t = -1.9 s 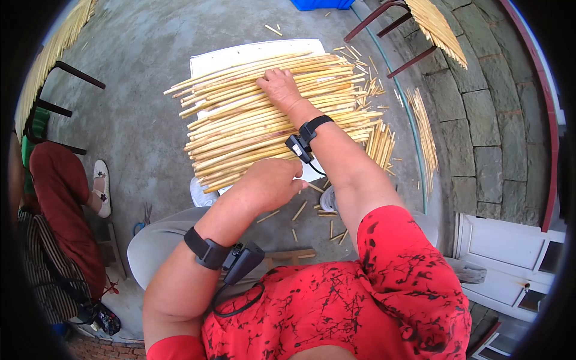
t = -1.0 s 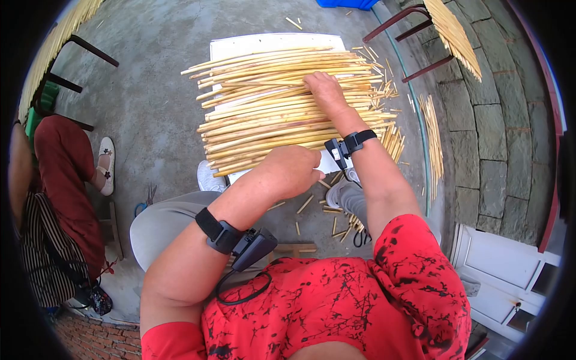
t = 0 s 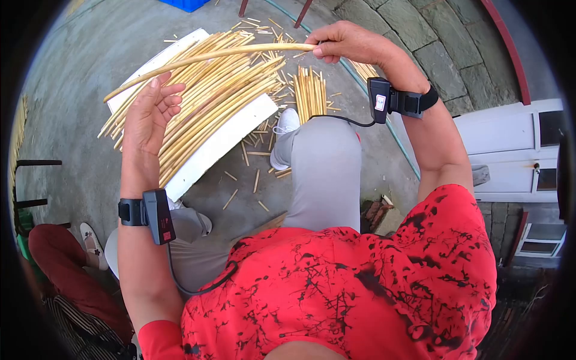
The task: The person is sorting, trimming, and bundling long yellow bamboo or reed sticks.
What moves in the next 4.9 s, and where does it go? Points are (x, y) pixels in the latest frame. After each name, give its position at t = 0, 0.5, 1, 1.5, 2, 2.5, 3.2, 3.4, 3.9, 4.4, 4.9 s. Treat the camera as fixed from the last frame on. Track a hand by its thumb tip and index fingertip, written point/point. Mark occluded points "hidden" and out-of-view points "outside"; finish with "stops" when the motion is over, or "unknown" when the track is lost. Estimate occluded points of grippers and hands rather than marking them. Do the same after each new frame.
long yellow reed stick: (212, 55) (345, 82) (323, 121) hidden hidden hidden hidden hidden hidden hidden hidden
left hand: (154, 79)/(169, 76) (181, 97)/(188, 94) (201, 103)/(205, 102) (199, 101)/(204, 100) (144, 94)/(147, 91) (73, 125)/(78, 115) (82, 121)/(90, 113) (86, 117)/(94, 110) (89, 120)/(96, 111) (93, 118)/(101, 110) (96, 119)/(103, 110)
right hand: (314, 55)/(309, 54) (371, 129)/(371, 130) (326, 152)/(326, 153) (333, 152)/(333, 154) (411, 32)/(399, 31) (148, 111)/(151, 99) (170, 139)/(173, 109) (169, 135)/(171, 106) (196, 157)/(188, 130) (180, 145)/(176, 115) (193, 149)/(186, 121)

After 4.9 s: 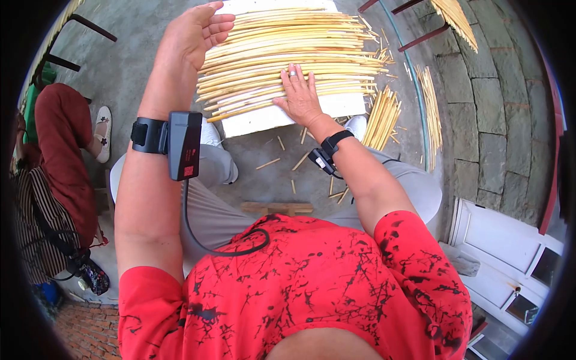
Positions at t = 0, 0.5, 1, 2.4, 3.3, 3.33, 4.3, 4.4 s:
large spread of long yellow reed sticks: (288, 58) (289, 58) hidden (290, 50) (293, 49) (293, 49) (297, 51) (297, 51)
left hand: (211, 7)/(220, 5) (222, 6)/(229, 7) (228, 16)/(234, 15) (261, 91)/(260, 85) (262, 84)/(260, 78) (262, 84)/(260, 79) (270, 96)/(267, 87) (268, 92)/(266, 85)
right hand: (274, 100)/(284, 71) (281, 111)/(290, 83) unknown

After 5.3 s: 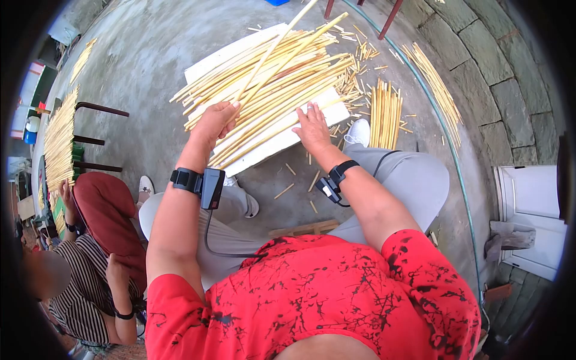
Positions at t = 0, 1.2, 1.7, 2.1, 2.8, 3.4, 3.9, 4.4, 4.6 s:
pair of yellow reed sticks: (274, 58) (480, 66) (409, 149) (392, 142) hidden hidden hidden hidden hidden
long yellow reed stick: hidden hidden hidden hidden hidden (399, 146) (427, 119) outside (244, 72)
left hand: (238, 103)/(237, 116) (248, 94)/(253, 89) (220, 104)/(224, 103) (218, 110)/(225, 108) (223, 116)/(230, 115) (230, 123)/(234, 124) (228, 129)/(231, 126) (239, 179)/(237, 168) (184, 137)/(179, 142)
right hand: (295, 130)/(299, 108) (483, 87)/(484, 95) (391, 188)/(393, 192) (379, 177)/(383, 180) (382, 194)/(388, 192) (381, 185)/(383, 187) (410, 179)/(413, 181) (456, 38)/(456, 31) (334, 32)/(332, 28)

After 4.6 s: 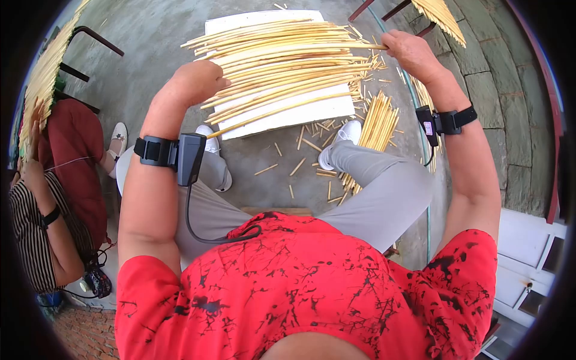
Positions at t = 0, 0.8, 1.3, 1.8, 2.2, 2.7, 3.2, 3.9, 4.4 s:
long yellow reed stick: (301, 45) (272, 95) hidden hidden hidden hidden hidden hidden hidden
left hand: (226, 80)/(214, 84) (217, 61)/(214, 53) (212, 30)/(210, 24) (227, 37)/(222, 29) (236, 40)/(229, 32) (238, 42)/(230, 32) (240, 42)/(232, 32) (239, 45)/(231, 36) (236, 46)/(228, 38)
right hand: (390, 48)/(390, 45) (313, 97)/(312, 85) (298, 103)/(295, 97) (285, 99)/(288, 78) (282, 104)/(287, 85) (274, 94)/(283, 74) (274, 90)/(282, 70) (273, 89)/(283, 69) (272, 80)/(282, 62)

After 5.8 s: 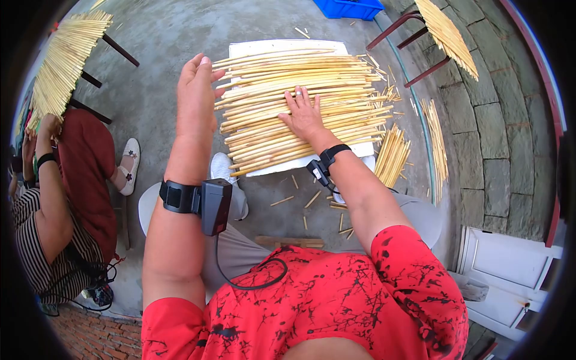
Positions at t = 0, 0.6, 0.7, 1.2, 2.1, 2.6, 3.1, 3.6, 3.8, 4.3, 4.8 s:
left hand: (208, 58)/(204, 55) (211, 58)/(207, 55) (209, 58)/(206, 56) (214, 57)/(211, 56) (216, 57)/(212, 57) (217, 58)/(213, 58) (218, 58)/(213, 58) (219, 59)/(216, 58) (221, 60)/(217, 58) stops

